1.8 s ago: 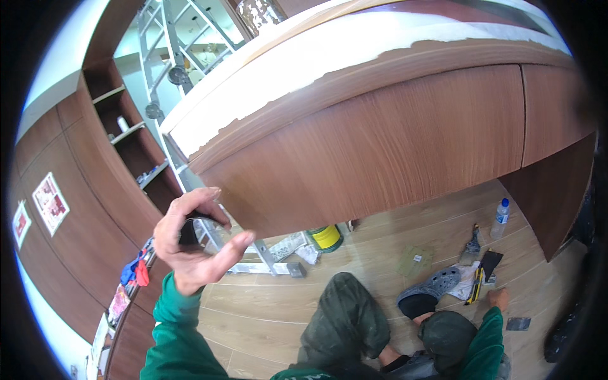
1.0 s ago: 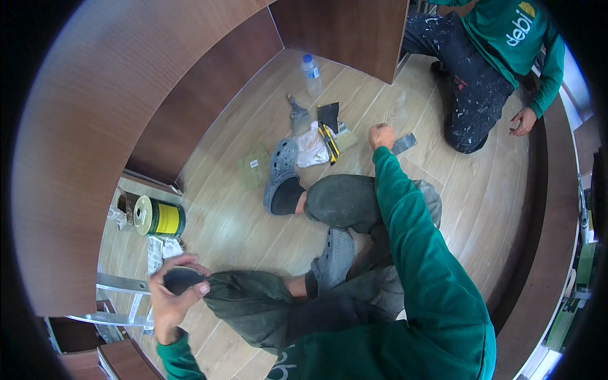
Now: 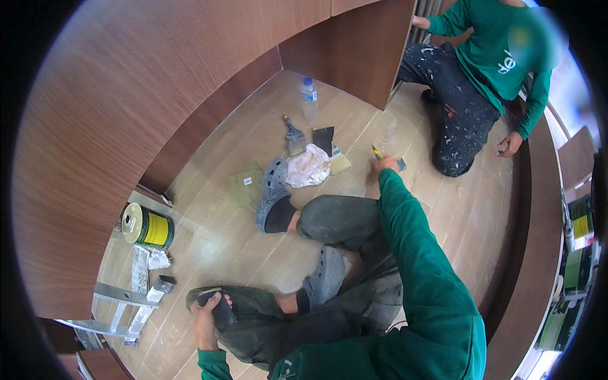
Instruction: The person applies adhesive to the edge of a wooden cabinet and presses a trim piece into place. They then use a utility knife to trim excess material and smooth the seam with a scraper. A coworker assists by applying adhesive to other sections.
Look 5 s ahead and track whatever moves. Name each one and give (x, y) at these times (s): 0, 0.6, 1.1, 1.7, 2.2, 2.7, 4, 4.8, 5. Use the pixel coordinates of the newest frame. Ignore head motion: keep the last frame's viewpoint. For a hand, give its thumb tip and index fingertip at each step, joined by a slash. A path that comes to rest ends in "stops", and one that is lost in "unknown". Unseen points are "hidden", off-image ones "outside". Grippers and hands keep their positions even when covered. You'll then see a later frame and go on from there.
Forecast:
black sandpaper pad: (219, 308) (225, 307) (241, 265) stops
yellow and black utility knife: (380, 159) (340, 149) (373, 157) hidden hidden hidden (395, 259) (520, 111) (529, 91)
small gray metal scraper: (400, 164) (337, 161) (312, 166) stops
left hand: (218, 293)/(219, 293) (223, 292)/(223, 290) (232, 236)/(230, 239) (235, 229)/(236, 228) (236, 234)/(235, 235) (232, 236)/(229, 239) (238, 238)/(235, 238) unknown
right hand: (374, 160)/(383, 161) (339, 158)/(344, 147) (370, 152)/(369, 148) unknown

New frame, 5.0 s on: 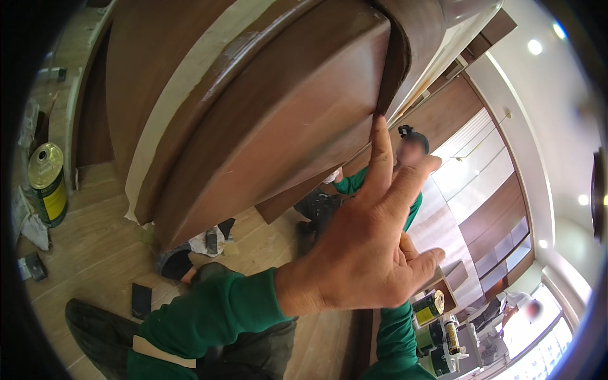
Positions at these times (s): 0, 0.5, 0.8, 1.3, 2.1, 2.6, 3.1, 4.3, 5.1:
yellow and black utility knife: (392, 221) (411, 197) (412, 173) (418, 166) (422, 163) (427, 168) (425, 163) (406, 203) (401, 191)
left hand: (422, 246)/(426, 156) (390, 239)/(384, 156) (388, 208)/(366, 136) (405, 208)/(378, 129) (411, 212)/(382, 126) (409, 219)/(383, 128) (409, 211)/(382, 125) (394, 221)/(391, 152) (381, 213)/(383, 140)
right hand: (400, 242)/(391, 222) (394, 205)/(422, 182) (407, 192)/(425, 164) (420, 188)/(431, 156) (427, 186)/(437, 152) (430, 190)/(444, 158) (427, 186)/(441, 151) (398, 217)/(418, 199) (396, 205)/(415, 185)

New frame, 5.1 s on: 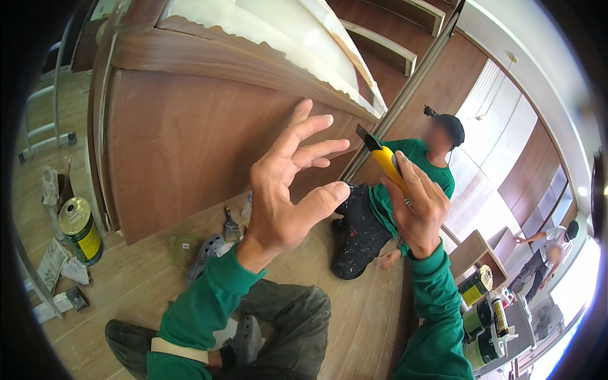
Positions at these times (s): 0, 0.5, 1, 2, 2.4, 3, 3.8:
yellow and black utility knife: (388, 164) (376, 146) (395, 146) (383, 144) (373, 132) (373, 129) (367, 126)
left hand: (333, 192)/(325, 114) (322, 197)/(316, 151) (364, 185)/(316, 112) (354, 177)/(323, 129) (374, 167)/(348, 128) (374, 159)/(352, 116) (364, 156)/(362, 114)
right hand: (389, 182)/(399, 153) (388, 166)/(387, 132) (402, 169)/(403, 136) (396, 165)/(393, 132) (391, 150)/(383, 123) (391, 145)/(383, 122) (391, 147)/(379, 118)

